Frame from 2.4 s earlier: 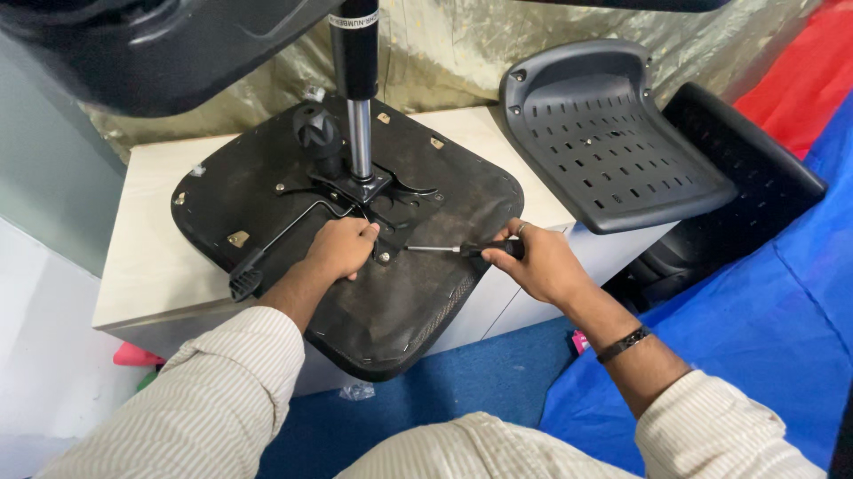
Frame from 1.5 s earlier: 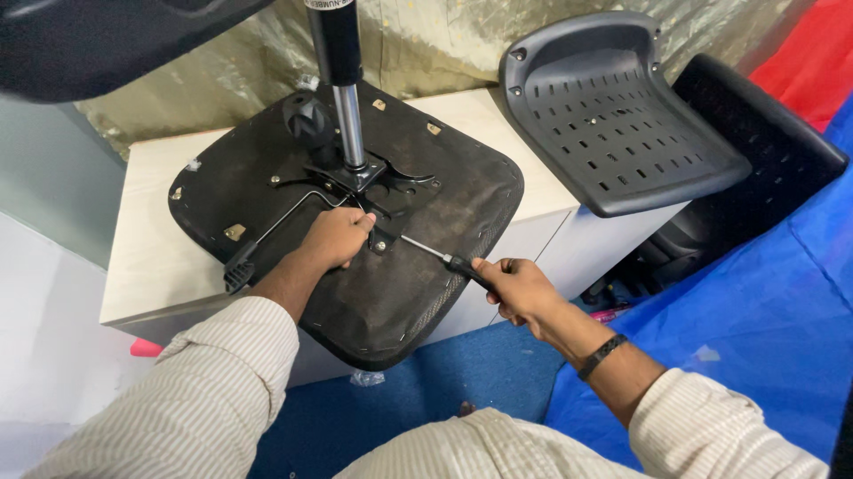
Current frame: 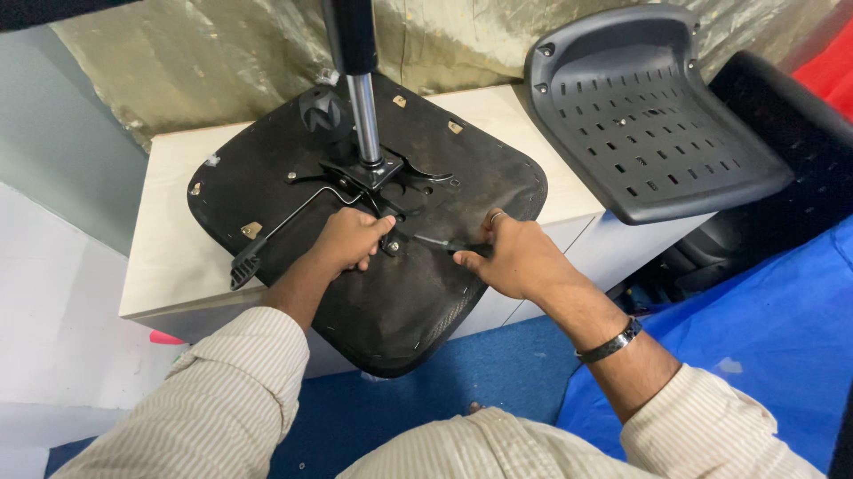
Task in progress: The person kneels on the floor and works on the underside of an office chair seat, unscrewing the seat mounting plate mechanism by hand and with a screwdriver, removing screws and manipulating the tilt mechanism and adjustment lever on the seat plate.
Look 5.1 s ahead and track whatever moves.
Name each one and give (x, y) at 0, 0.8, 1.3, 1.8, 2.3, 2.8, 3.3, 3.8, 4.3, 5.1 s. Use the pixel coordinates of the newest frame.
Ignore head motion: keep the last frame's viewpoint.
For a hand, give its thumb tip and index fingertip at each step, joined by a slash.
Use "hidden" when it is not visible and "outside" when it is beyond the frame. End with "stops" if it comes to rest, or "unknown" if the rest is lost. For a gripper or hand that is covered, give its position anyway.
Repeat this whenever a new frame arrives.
black-handled screwdriver: (456, 246) (469, 276) (448, 249) (440, 255) (443, 251) (444, 247) (443, 250) (447, 244) (436, 244) (402, 248)
silver screw: (393, 246) (393, 246) (393, 246) (393, 246) (393, 246) (393, 246) (393, 246) (393, 246) (393, 246) (384, 268)
right hand: (459, 260)/(487, 234) (488, 287)/(489, 299) (422, 252)/(406, 257) (417, 256)/(408, 254) (418, 260)/(410, 255) (420, 261)/(412, 257) (423, 267)/(411, 258) (424, 262)/(408, 253) (416, 267)/(411, 261) (399, 267)/(415, 266)

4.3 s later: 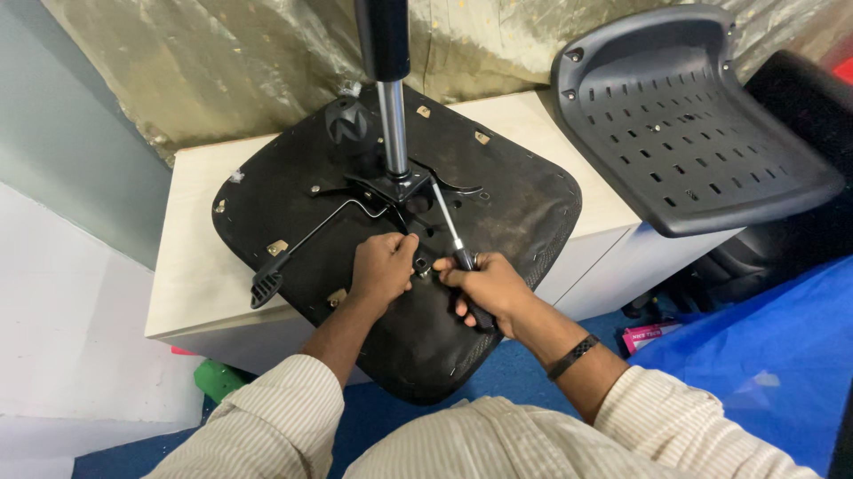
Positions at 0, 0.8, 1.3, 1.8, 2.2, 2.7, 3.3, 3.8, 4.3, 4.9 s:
black-handled screwdriver: (462, 255) (428, 259) (439, 260) (501, 242) (548, 211) (621, 202) (722, 158) (765, 131) (776, 137) (758, 136)
black office chair seat with gas lift and lever: (396, 237) (385, 224) (388, 228) (390, 234) (354, 233) stops
silver screw: (425, 273) (414, 281) (425, 286) (483, 256) (529, 226) (596, 206) (700, 165) (653, 120) (612, 141) (613, 138)
left hand: (415, 236)/(415, 261) (410, 234)/(413, 255) (410, 235)/(409, 259) (423, 220)/(408, 241) (522, 200)/(520, 218) (572, 201)/(575, 215) (684, 166)/(677, 164) (643, 129)/(641, 125) (602, 132)/(602, 134) (609, 141)/(601, 133)
right hand: (442, 278)/(436, 272) (424, 279)/(441, 277) (427, 290)/(453, 300) (490, 264)/(507, 278) (528, 231)/(531, 235) (588, 210)/(587, 215) (688, 171)/(684, 172) (745, 141)/(736, 142) (756, 143)/(746, 145) (743, 145)/(733, 147)

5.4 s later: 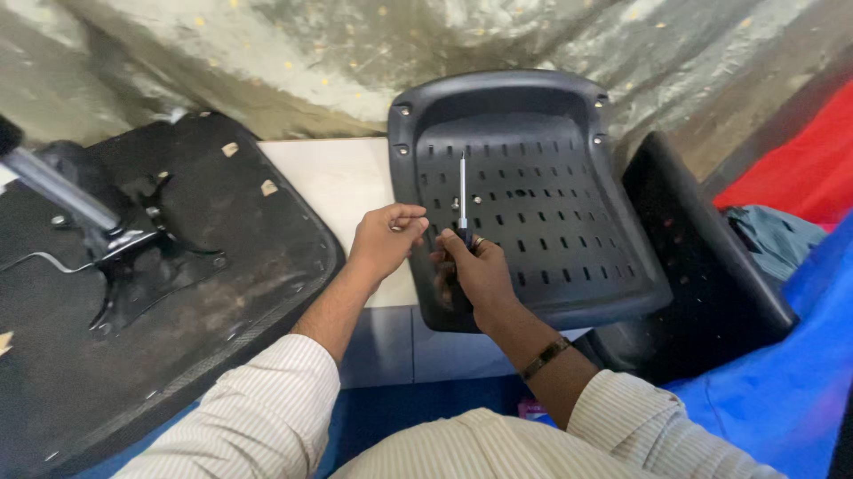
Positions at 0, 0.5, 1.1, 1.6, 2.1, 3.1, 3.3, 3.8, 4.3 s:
black-handled screwdriver: (462, 233) (352, 287) (269, 349) (334, 305) (300, 397) (322, 400) (351, 367) (305, 405) (217, 430)
black office chair seat with gas lift and lever: (140, 279) (182, 256) (216, 251) (214, 258) (204, 259) (250, 247) (251, 247) (262, 249) (233, 270)
left hand: (423, 224)/(423, 215) (148, 224)/(151, 217) (14, 261)/(5, 269) (55, 292)/(63, 311) (100, 297)/(106, 321) (56, 262)/(36, 285) (51, 280)/(29, 313) (17, 315)/outside (97, 256)/(94, 217)
right hand: (446, 233)/(439, 249) (324, 277)/(333, 305) (246, 327)/(245, 340) (331, 270)/(329, 283) (308, 346)/(292, 361) (298, 365)/(328, 378) (322, 332)/(352, 351) (282, 377)/(294, 389) (174, 405)/(221, 405)

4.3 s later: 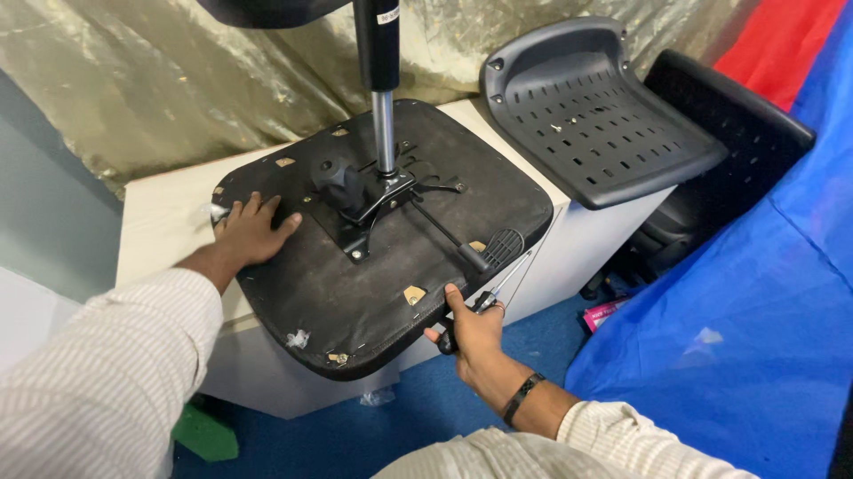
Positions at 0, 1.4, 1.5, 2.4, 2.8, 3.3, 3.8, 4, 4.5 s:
black-handled screwdriver: (482, 302) (522, 276) (526, 262) (509, 183) (475, 212) (451, 194) (461, 181) (453, 182) (450, 177)
black office chair seat with gas lift and lever: (384, 229) (352, 219) (347, 215) (338, 209) (341, 206) (337, 206) (360, 208) stops
silver screw: (356, 254) (356, 254) (356, 254) (356, 254) (398, 212) (405, 212) (411, 212) (413, 212) (418, 212)
left hand: (304, 217)/(277, 194) (269, 214)/(224, 198) (263, 222)/(216, 211) (395, 242)/(384, 225) (403, 233)/(396, 234) (396, 233)/(389, 229) (394, 237)/(385, 235) (398, 237)/(387, 225) (400, 237)/(385, 236)
right hand: (450, 288)/(469, 291) (480, 265)/(514, 274) (485, 255)/(516, 263) (490, 196)/(502, 188) (471, 233)/(472, 204) (463, 222)/(461, 195) (467, 176)/(491, 143) (454, 177)/(474, 139) (440, 178)/(453, 132)

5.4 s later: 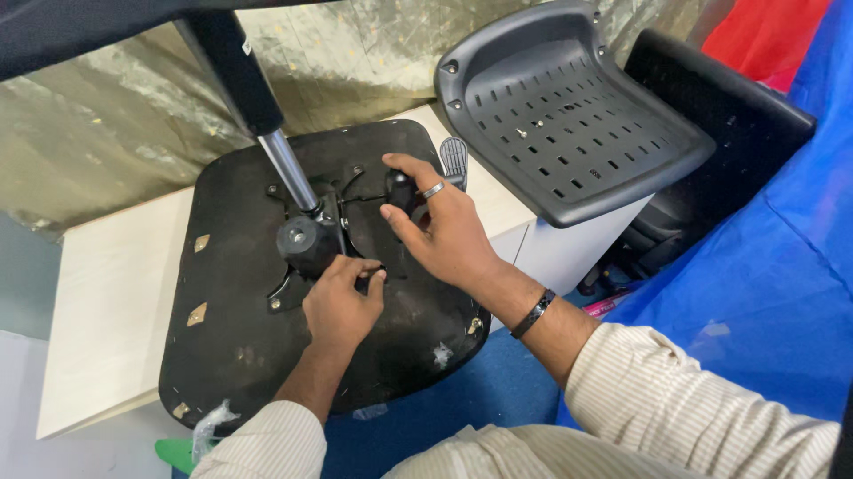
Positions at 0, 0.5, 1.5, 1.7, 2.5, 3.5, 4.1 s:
black-handled screwdriver: (401, 220) (402, 216) (403, 213) (407, 215) (409, 221) (397, 213) (378, 213)
silver screw: hidden hidden hidden (373, 275) (370, 276) (388, 265) (393, 266)
right hand: (386, 211)/(391, 157) (388, 204)/(401, 154) (387, 213)/(394, 162) (392, 213)/(399, 164) (394, 222)/(402, 171) (385, 203)/(401, 140) (371, 193)/(376, 127)

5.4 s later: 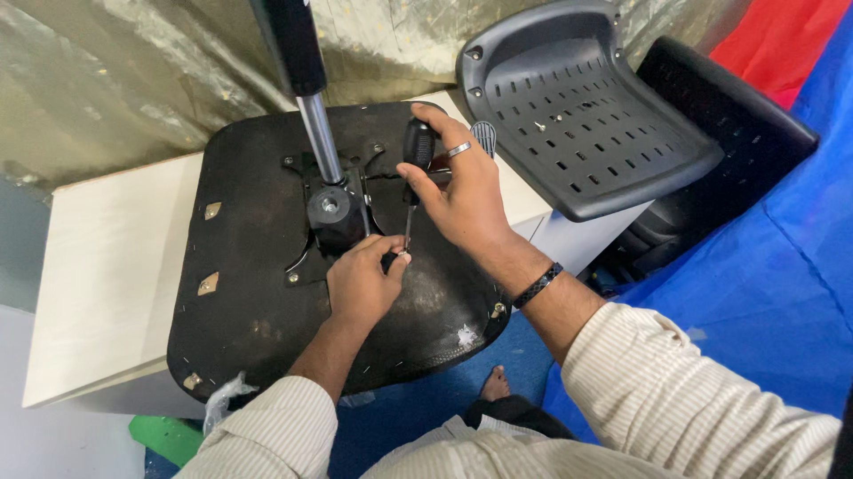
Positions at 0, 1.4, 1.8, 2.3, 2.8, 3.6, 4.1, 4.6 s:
black-handled screwdriver: (413, 184) (413, 182) (412, 181) (408, 188) (407, 187) (406, 185) (400, 196) (403, 193)
right hand: (401, 168)/(420, 107) (403, 169)/(412, 110) (404, 169)/(411, 111) (389, 179)/(398, 118) (391, 166)/(397, 115) (407, 149)/(404, 107) (386, 166)/(384, 126) (392, 167)/(393, 130)

